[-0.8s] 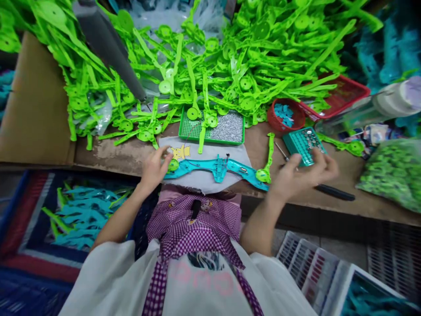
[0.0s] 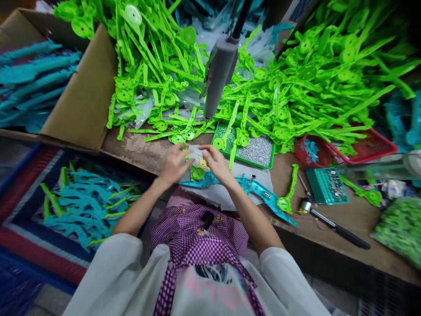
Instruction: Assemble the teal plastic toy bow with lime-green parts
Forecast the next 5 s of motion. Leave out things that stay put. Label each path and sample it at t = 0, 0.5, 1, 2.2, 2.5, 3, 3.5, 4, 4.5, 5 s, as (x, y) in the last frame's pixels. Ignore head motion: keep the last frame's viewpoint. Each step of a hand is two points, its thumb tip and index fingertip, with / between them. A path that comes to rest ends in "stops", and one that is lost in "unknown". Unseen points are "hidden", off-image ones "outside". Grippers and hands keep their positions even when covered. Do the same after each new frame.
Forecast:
lime-green bow limb with round hub: (195, 170) (190, 166) (190, 169) (192, 172) (193, 173) (193, 174) (191, 170) (188, 160) (192, 171) (193, 171)
left hand: (194, 161)/(194, 154) (164, 140)/(173, 135) (190, 162)/(192, 161) (194, 176)/(201, 171) (194, 176)/(202, 171) (194, 176)/(201, 172) (187, 162)/(193, 158) (191, 154)/(194, 153) stops
right hand: (201, 150)/(197, 149) (195, 174)/(192, 172) (186, 157)/(188, 158) (192, 156)/(194, 160) (191, 156)/(193, 161) (190, 156)/(192, 160) (191, 156)/(194, 158) (188, 163)/(188, 166) (196, 169)/(195, 164) (198, 161)/(198, 162)

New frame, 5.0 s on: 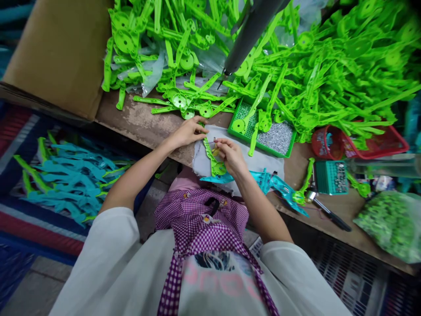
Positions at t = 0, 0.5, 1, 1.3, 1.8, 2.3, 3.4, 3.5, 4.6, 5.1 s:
left hand: (204, 136)/(209, 134) (204, 136)/(209, 134) (204, 136)/(208, 134) (207, 140)/(211, 135) (209, 156)/(211, 152) (209, 156)/(208, 152) (209, 156)/(212, 153) (209, 156)/(213, 154) (206, 156)/(209, 161) (209, 155)/(211, 161)
right hand: (215, 143)/(212, 143) (211, 154)/(210, 156) (217, 157)/(206, 156) (221, 160)/(206, 155) (218, 156)/(215, 156) (211, 162)/(209, 161) (218, 171)/(213, 168) (219, 170)/(214, 167) (229, 174)/(220, 168) (236, 176)/(227, 172)

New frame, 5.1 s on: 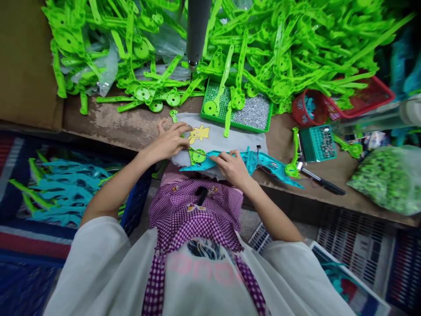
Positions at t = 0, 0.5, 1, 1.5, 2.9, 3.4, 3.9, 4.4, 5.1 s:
lime-green bow limb with round hub: (188, 146) (182, 135) (183, 138) (182, 138) (184, 136) (185, 144) (183, 139) stops
left hand: (184, 145)/(188, 151) (203, 160)/(203, 159) (201, 160)/(211, 158) (202, 160)/(215, 160) (196, 157)/(204, 152) (170, 134)/(171, 130) (175, 136)/(180, 127) (176, 135)/(178, 127) (144, 157)/(144, 153)
right hand: (216, 161)/(208, 159) (216, 159)/(210, 158) (218, 156)/(214, 157) (220, 151)/(219, 156) (288, 115)/(272, 107) (195, 149)/(193, 152) (178, 136)/(178, 132) (182, 137)/(181, 133) (190, 151)/(188, 145)

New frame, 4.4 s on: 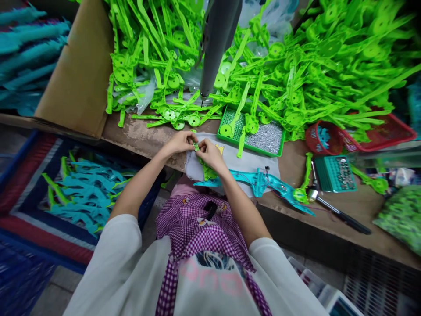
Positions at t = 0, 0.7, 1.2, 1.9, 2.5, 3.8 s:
translucent plastic limb cover: (146, 95) (146, 95) (145, 93) (145, 153) (193, 149) hidden
left hand: (194, 150)/(196, 143) (163, 167)/(164, 163) (151, 103)/(145, 100) (151, 165)/(147, 162) (201, 163)/(193, 153) (195, 151)/(197, 142)
right hand: (198, 152)/(198, 149) (207, 166)/(205, 161) (217, 181)/(213, 179) (219, 167)/(215, 165) (212, 169)/(207, 166) (210, 173)/(199, 164)

